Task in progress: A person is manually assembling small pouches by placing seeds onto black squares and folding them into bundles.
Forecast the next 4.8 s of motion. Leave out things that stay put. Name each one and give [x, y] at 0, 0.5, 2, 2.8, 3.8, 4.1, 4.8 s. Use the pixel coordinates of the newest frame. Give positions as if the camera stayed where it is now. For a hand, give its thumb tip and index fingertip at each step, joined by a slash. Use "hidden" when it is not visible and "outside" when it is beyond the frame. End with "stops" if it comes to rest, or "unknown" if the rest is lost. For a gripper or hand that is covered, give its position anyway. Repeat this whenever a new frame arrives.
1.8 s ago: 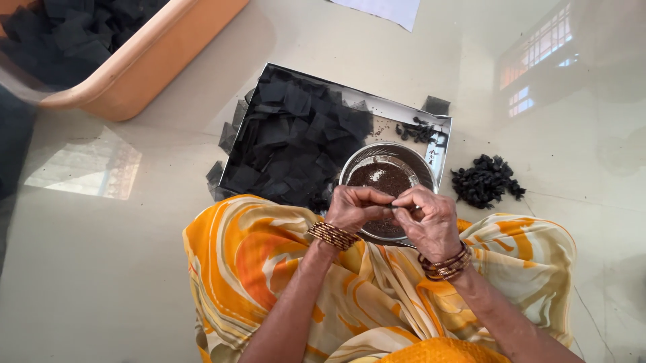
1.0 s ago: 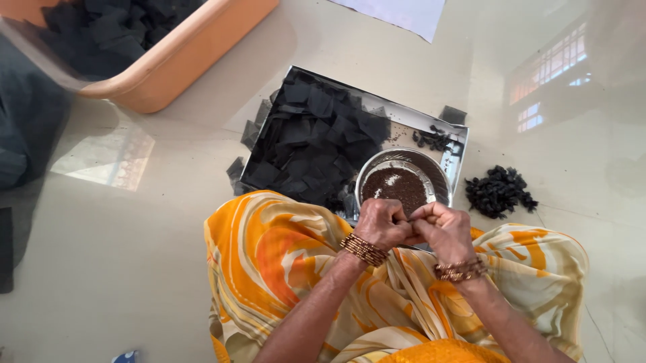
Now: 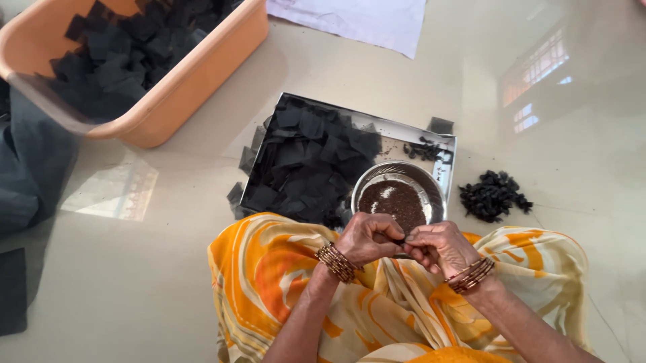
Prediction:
small black mesh seed pouch: [403, 242] [401, 234] [410, 245] [409, 241] [417, 245] [410, 245] [407, 233]
left hand: [400, 245]/[400, 240] [392, 232]/[393, 231] [406, 248]/[409, 242] [403, 241]/[405, 237] [411, 245]/[411, 245] [404, 243]/[403, 243] [394, 233]/[400, 233]
right hand: [413, 238]/[410, 250] [406, 246]/[402, 223] [425, 254]/[422, 242] [416, 247]/[419, 245] [420, 241]/[423, 252] [421, 254]/[409, 231] [412, 230]/[409, 239]

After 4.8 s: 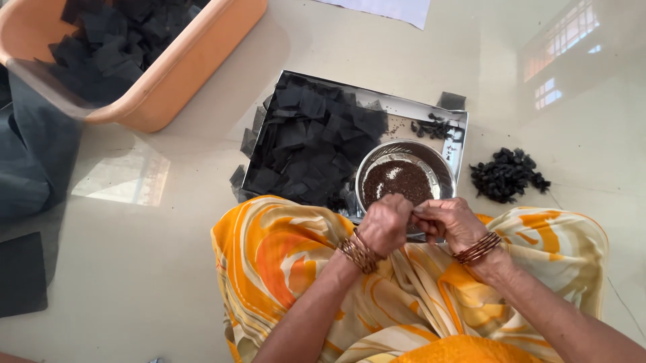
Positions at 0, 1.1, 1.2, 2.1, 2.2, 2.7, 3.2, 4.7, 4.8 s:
small black mesh seed pouch: [413, 215] [405, 215] [404, 210] [405, 205] [406, 203] [400, 208] [446, 139] hidden hidden
crumpled black fabric scraps: hidden [344, 201] [344, 201] [344, 201] [344, 201] [344, 201] [344, 201] [331, 179] [335, 176]
left hand: [400, 215]/[406, 214] [402, 214]/[401, 219] [398, 211]/[400, 214] [403, 210]/[402, 215] [401, 206]/[402, 210] [398, 210]/[397, 213] [330, 194]/[322, 187] [317, 178]/[314, 182] [319, 178]/[314, 181]
right hand: [418, 212]/[416, 221] [409, 212]/[407, 211] [410, 212]/[409, 204] [409, 204]/[410, 213] [409, 204]/[406, 198] [410, 208]/[403, 205] [448, 132]/[463, 144] [390, 215]/[393, 224] [395, 217]/[395, 225]

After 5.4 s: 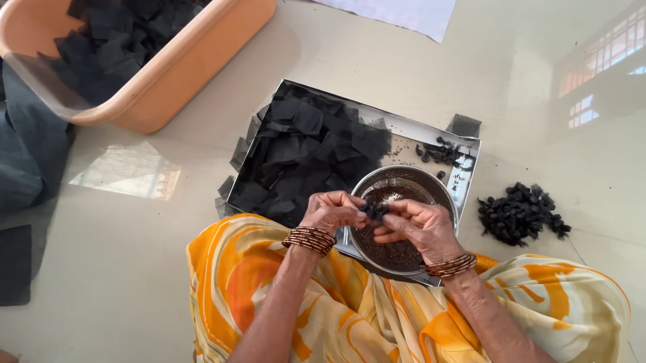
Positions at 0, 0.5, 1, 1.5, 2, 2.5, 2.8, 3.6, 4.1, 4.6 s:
crumpled black fabric scraps: [374, 210] [384, 213] [397, 209] [399, 215] [397, 214] [412, 221] [448, 269] [432, 276] [433, 280] [422, 280]
black mesh square: hidden hidden hidden hidden hidden hidden hidden [305, 180] [322, 182] [353, 202]
left hand: [361, 212]/[355, 211] [363, 210]/[357, 207] [331, 225]/[330, 209] [322, 220]/[321, 199] [325, 221]/[321, 200] [325, 210]/[323, 204] [320, 190]/[313, 191] [310, 172]/[306, 177] [328, 182]/[324, 183] [349, 192]/[347, 194]
right hand: [388, 220]/[379, 208] [406, 217]/[399, 212] [413, 211]/[400, 195] [417, 222]/[396, 198] [408, 211]/[385, 198] [425, 225]/[407, 204] [446, 280]/[435, 267] [441, 286]/[433, 266] [452, 282]/[438, 266] [426, 239]/[427, 236]

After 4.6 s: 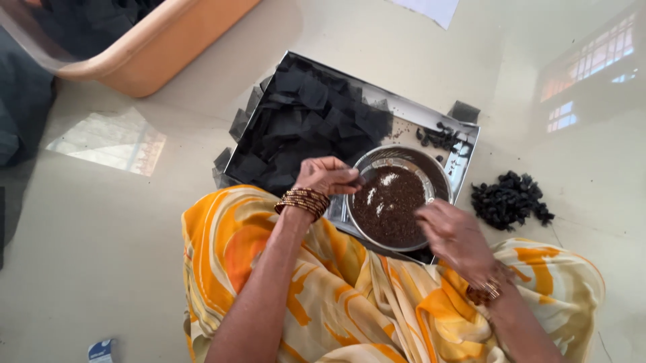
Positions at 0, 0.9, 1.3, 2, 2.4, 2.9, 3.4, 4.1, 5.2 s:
black mesh square: [355, 179] [370, 184] [382, 189] [369, 194] [379, 197] [386, 196] [383, 200] stops
left hand: [352, 170]/[350, 172] [366, 176]/[369, 177] [372, 186]/[375, 179] [366, 186]/[368, 184] [378, 198]/[383, 195] [375, 196]/[375, 195] [374, 192]/[375, 197] [373, 191]/[374, 191] [371, 195]/[373, 191]
right hand: [422, 219]/[423, 217] [394, 208]/[385, 205] [398, 205]/[395, 204] [405, 196]/[396, 191] [390, 199]/[386, 185] [400, 198]/[392, 200] [398, 198]/[392, 197] stops

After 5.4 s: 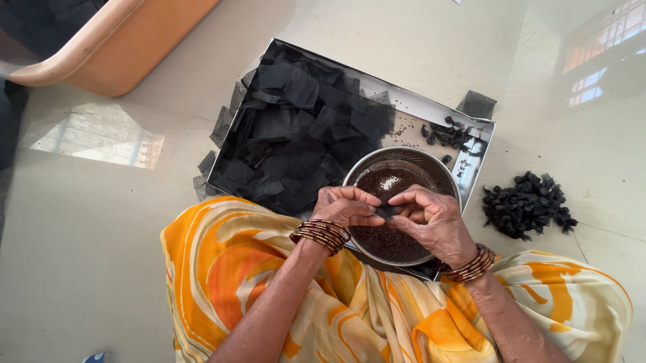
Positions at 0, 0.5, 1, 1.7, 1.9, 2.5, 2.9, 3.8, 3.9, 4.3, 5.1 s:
black mesh square: [387, 212] [384, 208] [387, 207] [392, 206] [396, 204] [397, 205] [395, 211] [416, 246] [411, 244] [402, 239] [425, 241]
left hand: [371, 206]/[375, 201] [381, 209]/[377, 205] [375, 210]/[380, 199] [387, 205]/[381, 187] [388, 202]/[382, 188] [394, 206]/[390, 203] [393, 208]/[389, 206] [397, 254]/[403, 249] [403, 239]/[403, 242] [396, 241]/[396, 236] [405, 251]/[411, 248]
right hand: [391, 222]/[390, 206] [390, 213]/[391, 204] [398, 213]/[394, 210] [397, 209]/[399, 206] [397, 208]/[397, 202] [399, 206]/[393, 206] [400, 207]/[395, 202] [418, 243]/[415, 245] [415, 244]/[413, 244] [424, 256]/[403, 226] [431, 239]/[428, 252]

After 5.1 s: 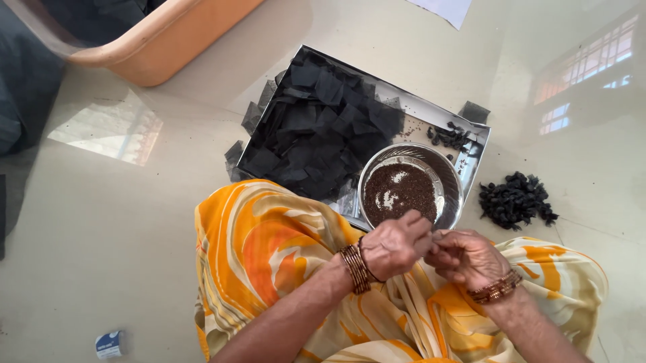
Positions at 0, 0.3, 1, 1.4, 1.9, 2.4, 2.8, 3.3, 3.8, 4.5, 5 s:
black mesh square: [434, 238] [417, 227] [424, 238] [421, 234] [420, 242] [424, 230] [420, 252] [421, 248] [421, 222] [424, 221] [445, 165]
left hand: [417, 245]/[424, 242] [415, 231]/[417, 228] [411, 241]/[414, 241] [418, 234]/[417, 237] [418, 246]/[419, 243] [412, 229]/[417, 228] [413, 250]/[417, 250] [417, 247]/[417, 245] [406, 227]/[415, 222] [411, 234]/[417, 224] [347, 181]/[346, 177]
right hand: [437, 237]/[435, 250] [432, 242]/[428, 217] [427, 241]/[425, 246] [428, 239]/[432, 217] [434, 243]/[429, 236] [428, 231]/[427, 235] [447, 268]/[426, 244] [440, 256]/[430, 247] [429, 225]/[426, 231] [427, 220]/[426, 229] [454, 168]/[458, 173]

